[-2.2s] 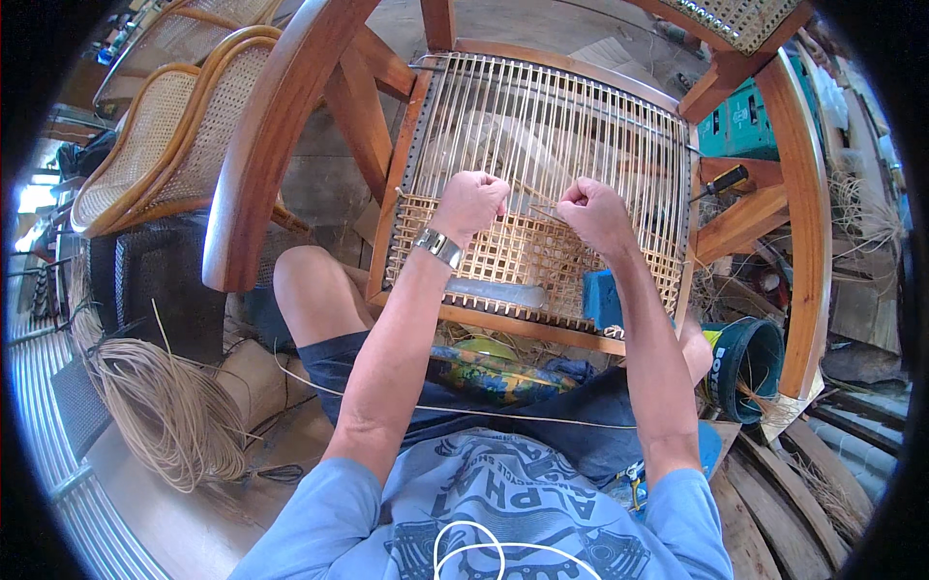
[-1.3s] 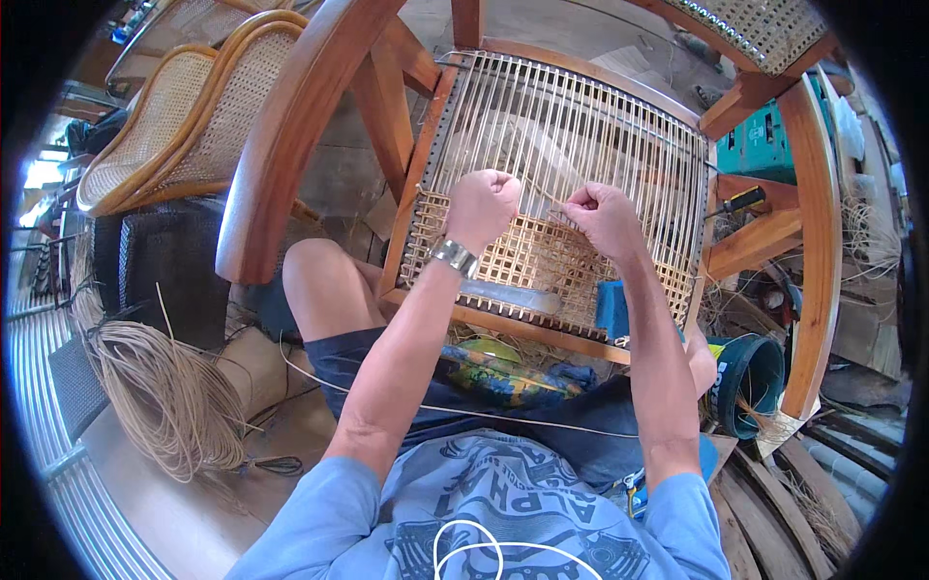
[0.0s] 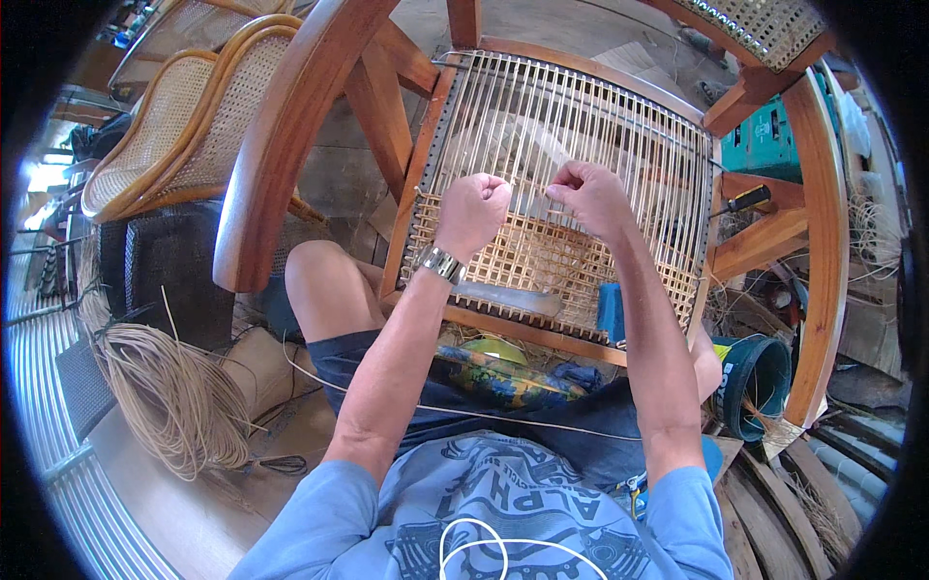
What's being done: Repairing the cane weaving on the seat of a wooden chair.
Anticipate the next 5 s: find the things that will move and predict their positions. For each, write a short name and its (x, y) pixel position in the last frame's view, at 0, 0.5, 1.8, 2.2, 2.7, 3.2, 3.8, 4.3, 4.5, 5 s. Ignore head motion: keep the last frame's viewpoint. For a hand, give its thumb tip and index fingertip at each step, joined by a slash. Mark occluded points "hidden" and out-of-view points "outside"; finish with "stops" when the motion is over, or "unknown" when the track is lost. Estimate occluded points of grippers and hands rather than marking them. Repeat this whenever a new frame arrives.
thin cane weaving strand: (530, 193) (532, 186) (518, 185) (523, 185) (466, 200) (493, 179) (491, 186) (477, 188) (483, 183) (474, 180)
left hand: (500, 188)/(502, 194) (490, 182)/(490, 193) (478, 181)/(482, 196) (479, 157)/(479, 167) (364, 175)/(370, 173) (461, 176)/(459, 180) (471, 181)/(470, 191) (452, 177)/(451, 176) (459, 175)/(461, 171) (450, 160)/(447, 166)
right hand: (553, 190)/(562, 192) (560, 193)/(567, 195) (547, 183)/(561, 189) (544, 200)/(558, 181) (505, 174)/(508, 153) (507, 165)/(510, 169) (508, 191)/(512, 191) (494, 188)/(498, 188) (499, 190)/(503, 191) (484, 185)/(493, 184)

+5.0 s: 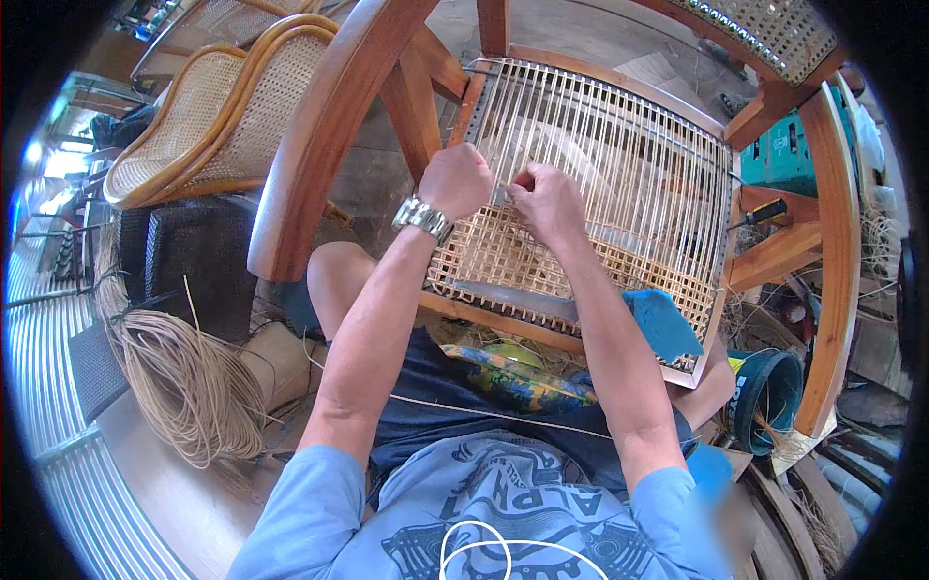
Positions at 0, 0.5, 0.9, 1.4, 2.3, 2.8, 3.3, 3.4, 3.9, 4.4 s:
thin cane weaving strand: (501, 186) (502, 187) (506, 189) (497, 189) (483, 180) (488, 180) (476, 180) (480, 181) (577, 217) (591, 221)
left hand: (478, 165)/(475, 171) (484, 182)/(480, 186) (480, 181)/(478, 190) (471, 177)/(467, 182) (456, 172)/(451, 169) (459, 182)/(452, 183) (457, 172)/(457, 168) (458, 176)/(457, 171) (392, 182)/(390, 178) (402, 182)/(402, 169)
right hand: (511, 191)/(519, 191) (518, 192)/(522, 195) (522, 195)/(523, 196) (516, 190)/(520, 192) (513, 186)/(512, 185) (514, 189)/(512, 185) (489, 189)/(505, 188) (490, 195)/(506, 191) (496, 195)/(493, 195) (744, 297)/(753, 292)

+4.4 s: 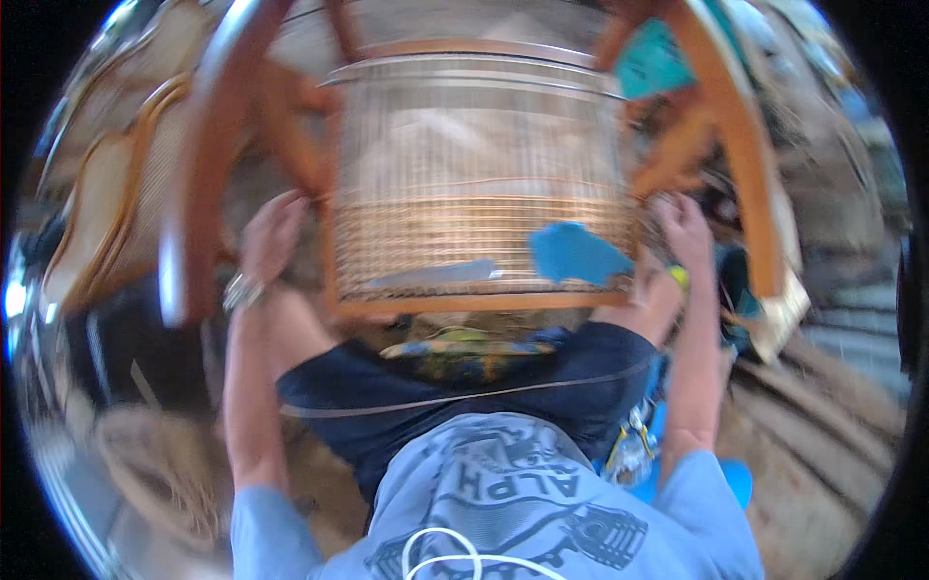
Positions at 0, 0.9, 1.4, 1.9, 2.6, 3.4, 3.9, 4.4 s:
thin cane weaving strand: (479, 183) (464, 187) (487, 183) (487, 197) (465, 192) (430, 195) stops
left hand: (294, 208)/(292, 196) (296, 209)/(288, 217) (287, 198)/(291, 201) (278, 208)/(279, 210) (292, 205)/(292, 206) (296, 199)/(295, 194) (302, 195)/(304, 189) (311, 194)/(317, 186)
right hand: (659, 203)/(668, 196) (654, 191)/(664, 198) (645, 193)/(649, 198) (643, 201)/(649, 207) (650, 228)/(662, 207) (329, 200)/(341, 197) (324, 192)/(328, 188) (328, 192)/(325, 189)

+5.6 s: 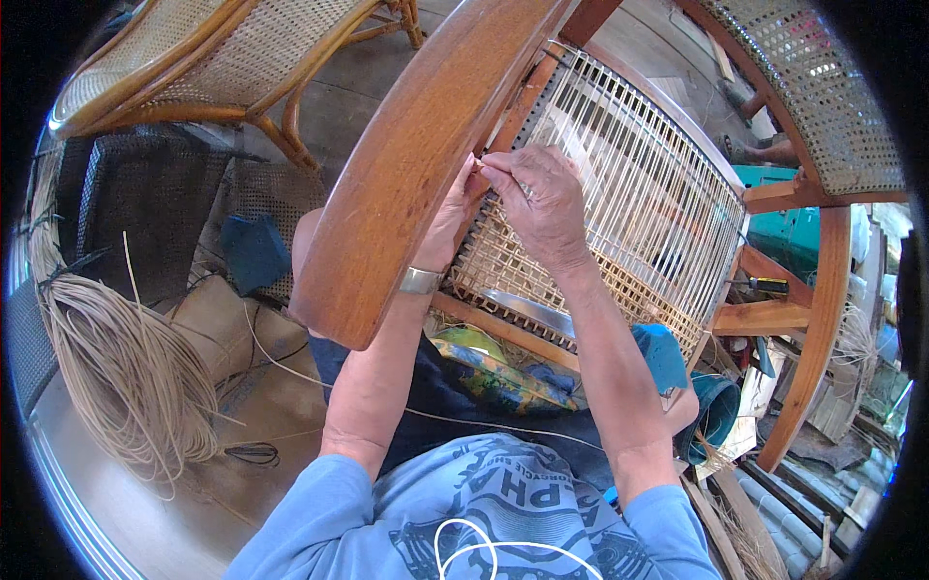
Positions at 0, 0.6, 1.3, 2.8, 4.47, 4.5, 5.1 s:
thin cane weaving strand: (598, 255) (608, 269) (620, 275) (621, 272) (569, 249) (566, 242) (609, 252)
left hand: (463, 146)/(479, 161) (477, 158)/(491, 170) (461, 162)/(450, 153) (467, 164)/(469, 170) (477, 183)/(482, 168) (477, 183)/(485, 168) (485, 167)/(482, 142)
right hand: (490, 174)/(491, 163) (501, 170)/(506, 165) (511, 174)/(517, 171) (508, 183)/(509, 175) (552, 210)/(550, 191) (576, 229)/(576, 211) (715, 355)/(726, 342)

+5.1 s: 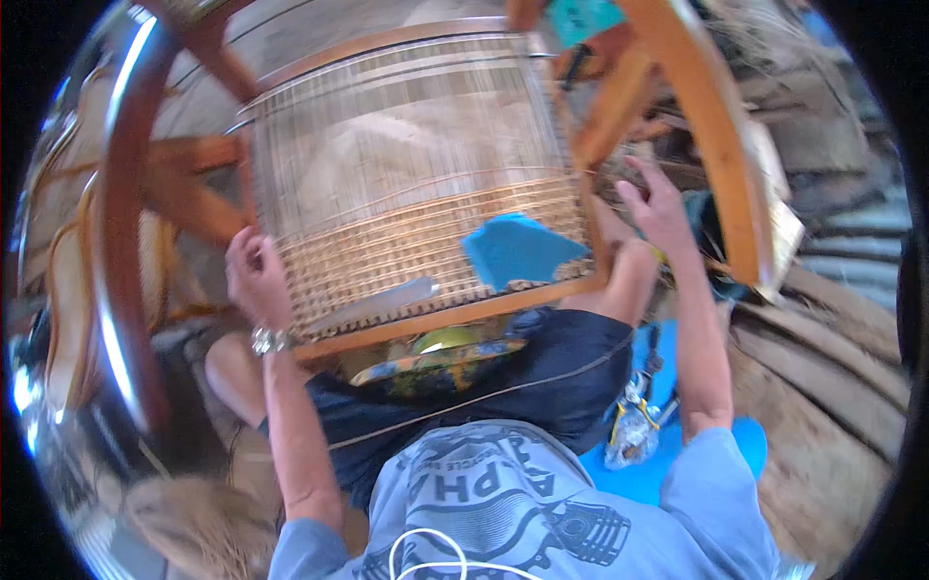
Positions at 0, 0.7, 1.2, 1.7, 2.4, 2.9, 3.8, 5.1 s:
thin cane weaving strand: (424, 196) (412, 206) (411, 207) (410, 210) (408, 210) (416, 204) (385, 177) (391, 174)
left hand: (265, 241)/(247, 230) (272, 245)/(251, 231) (280, 262)/(247, 234) (283, 264)/(245, 233) (295, 264)/(238, 240) (282, 263)/(263, 235) (245, 255)/(209, 238) (253, 271)/(226, 256)
right hand: (625, 185)/(629, 162) (620, 172)/(612, 156) (604, 175)/(608, 164) (622, 174)/(614, 162) (608, 169)/(607, 152) (609, 185)/(607, 157) (667, 437)/(672, 434) (645, 404)/(648, 410)

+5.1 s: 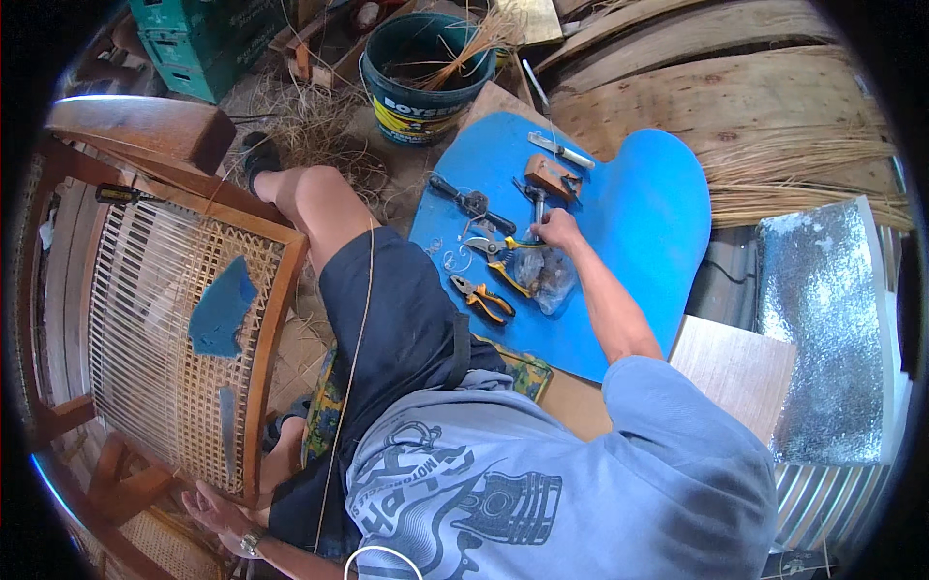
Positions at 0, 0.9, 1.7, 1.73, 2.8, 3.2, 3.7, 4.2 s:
thin cane weaving strand: (186, 333) (180, 344) (179, 333) (178, 334) (179, 335) (182, 336) (192, 339) (184, 364)
small metal claw hammer: (539, 213) (528, 181) (539, 201) stops
left hand: (198, 482)/(185, 491) (201, 491)/(188, 497) (201, 490)/(188, 494) (202, 489)/(189, 493) (203, 491)/(187, 495) (204, 493)/(189, 497) (214, 495)/(196, 497) (196, 486)/(188, 490)
right hand: (530, 228)/(542, 228) (533, 191)/(535, 179) (561, 272)/(567, 255) (559, 276)/(566, 255) (553, 279)/(551, 266) (550, 269)/(557, 261) (558, 261)/(567, 256) (568, 261)/(573, 263)

